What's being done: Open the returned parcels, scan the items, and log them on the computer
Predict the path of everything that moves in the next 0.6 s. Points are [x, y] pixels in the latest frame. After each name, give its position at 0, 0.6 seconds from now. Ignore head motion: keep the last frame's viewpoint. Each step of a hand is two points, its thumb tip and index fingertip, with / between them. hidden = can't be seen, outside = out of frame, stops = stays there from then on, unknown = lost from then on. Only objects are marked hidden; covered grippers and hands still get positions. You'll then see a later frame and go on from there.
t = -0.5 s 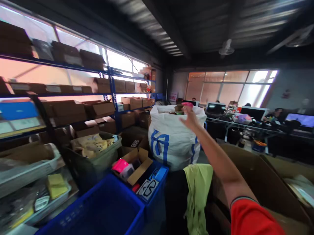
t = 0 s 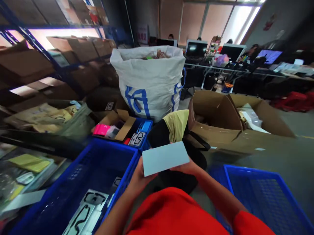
white product box: [165, 158] [149, 157]
left hand: [158, 174]/[150, 156] [134, 167]/[133, 161]

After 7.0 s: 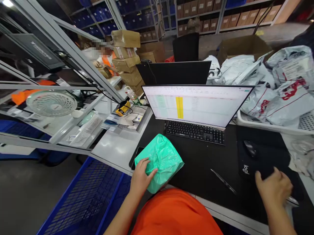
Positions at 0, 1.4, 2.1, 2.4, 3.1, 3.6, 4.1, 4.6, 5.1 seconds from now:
green plastic mailer bag: [160, 161] [161, 160] [160, 160] [164, 157] [164, 163] [167, 168] [170, 171] [167, 175] [167, 172]
slim black utility knife: [224, 181] [224, 181] [224, 181] [221, 178] [185, 162] [217, 163] [216, 174] stops
left hand: [155, 168]/[151, 162] [155, 172]/[152, 169] [145, 173]/[148, 172] [153, 164]/[156, 164] [163, 172]/[165, 175] [166, 175]/[162, 181] [181, 172]/[178, 150] [162, 147]/[163, 148] [147, 149]/[147, 147]

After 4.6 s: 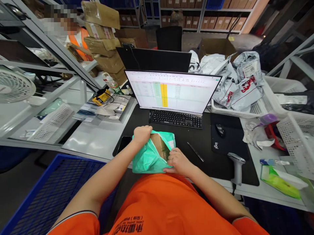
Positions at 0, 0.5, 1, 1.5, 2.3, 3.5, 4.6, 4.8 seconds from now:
green plastic mailer bag: [153, 153] [152, 151] [150, 150] [150, 157] [144, 155] [153, 159] [153, 152] [155, 152]
brown cardboard box with green logo: [160, 145] [160, 145] [149, 134] [153, 137] [149, 140] [175, 147] [163, 143] [164, 141]
brown cardboard box with green logo: hidden [150, 144] [148, 144] [149, 146] [152, 155] [153, 160] [151, 156] [156, 157]
left hand: [147, 130]/[149, 132] [132, 135]/[133, 134] [134, 146]/[131, 134] [131, 157]/[131, 152] [151, 173]/[145, 166] [141, 171]/[141, 173] [140, 164]/[141, 153] [143, 164]/[141, 155]
right hand: [163, 171]/[172, 167] [169, 155]/[177, 157] [166, 160]/[164, 156] [177, 148]/[176, 149] [161, 165]/[167, 156] [186, 154]/[184, 153] [156, 170]/[154, 162] [160, 170]/[160, 172]

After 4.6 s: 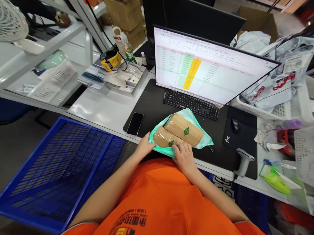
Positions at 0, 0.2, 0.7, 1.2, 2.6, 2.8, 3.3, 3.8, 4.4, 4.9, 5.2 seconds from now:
green plastic mailer bag: [177, 137] [177, 137] [180, 136] [182, 112] stops
slim black utility knife: [210, 148] [210, 148] [210, 148] [210, 146] [202, 127] [193, 126] [196, 120] [194, 119] [210, 123] [218, 132] hidden
brown cardboard box with green logo: [184, 129] [184, 127] [182, 125] [182, 125] [182, 125] [183, 125] [182, 123] [182, 125] [184, 124] stops
brown cardboard box with green logo: [166, 138] [171, 140] [174, 141] [175, 140] [177, 143] stops
left hand: [155, 145]/[155, 134] [156, 144]/[153, 135] [159, 147]/[155, 132] [161, 142]/[169, 135] [176, 149]/[171, 145] [173, 129]/[176, 118] [174, 129]/[175, 118] [172, 133]/[172, 122] [170, 135]/[171, 129] [175, 143]/[177, 130] [173, 140]/[175, 128]
right hand: [172, 153]/[171, 145] [176, 153]/[176, 156] [184, 162]/[179, 161] [208, 144]/[209, 139] [210, 132]/[204, 126] [198, 131]/[193, 125] [201, 127]/[194, 124] [199, 128]/[191, 122] [216, 132]/[210, 125] [218, 133]/[215, 132] [186, 134]/[183, 136]

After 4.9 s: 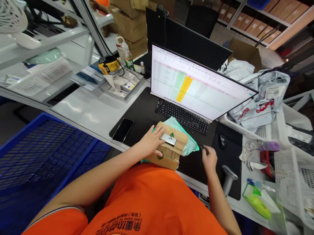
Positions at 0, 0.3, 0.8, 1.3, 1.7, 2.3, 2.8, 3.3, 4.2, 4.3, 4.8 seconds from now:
brown cardboard box with green logo: [171, 137] [171, 135] [171, 135] [168, 134] [166, 135] [172, 139] [172, 137] [169, 138] [169, 138] [169, 138] [163, 134]
brown cardboard box with green logo: [163, 157] [163, 157] [163, 157] [160, 156] [159, 157] [162, 159] [160, 160] [159, 161] [158, 161] [159, 161] [156, 158]
white product box: [169, 139] [169, 139] [169, 139] [166, 137] [200, 131] [202, 161] stops
left hand: [161, 156]/[164, 142] [159, 152]/[162, 140] [157, 136]/[153, 134] [152, 147]/[152, 132] [149, 152]/[152, 127] [153, 149]/[168, 143] [158, 146]/[167, 140] [157, 160]/[159, 150] [142, 153]/[162, 149] [141, 153]/[162, 150] [140, 153]/[160, 147]
right hand: [204, 149]/[202, 147] [172, 147]/[170, 149] [185, 141]/[187, 136] [179, 145]/[176, 132] [218, 147]/[216, 136] [211, 173]/[211, 172] [171, 166]/[162, 159] [165, 169]/[169, 166] [167, 165]/[167, 149] [167, 164]/[166, 149] [164, 165]/[164, 150]

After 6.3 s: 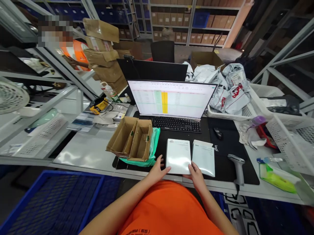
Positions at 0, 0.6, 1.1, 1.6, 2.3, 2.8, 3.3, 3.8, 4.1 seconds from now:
grey barcode scanner: [237, 166] [226, 159] [217, 154] [208, 153] [217, 156] [237, 164] [238, 156] stops
white product box: [179, 157] [172, 160] [173, 160] [173, 160] [174, 162] [172, 161] stops
left hand: [171, 168]/[162, 155] [171, 170]/[161, 159] [172, 170]/[161, 160] [171, 172]/[161, 160] [170, 172]/[162, 159] [169, 171]/[160, 159] [169, 169]/[160, 159] [168, 170]/[159, 160] [167, 169]/[157, 162]

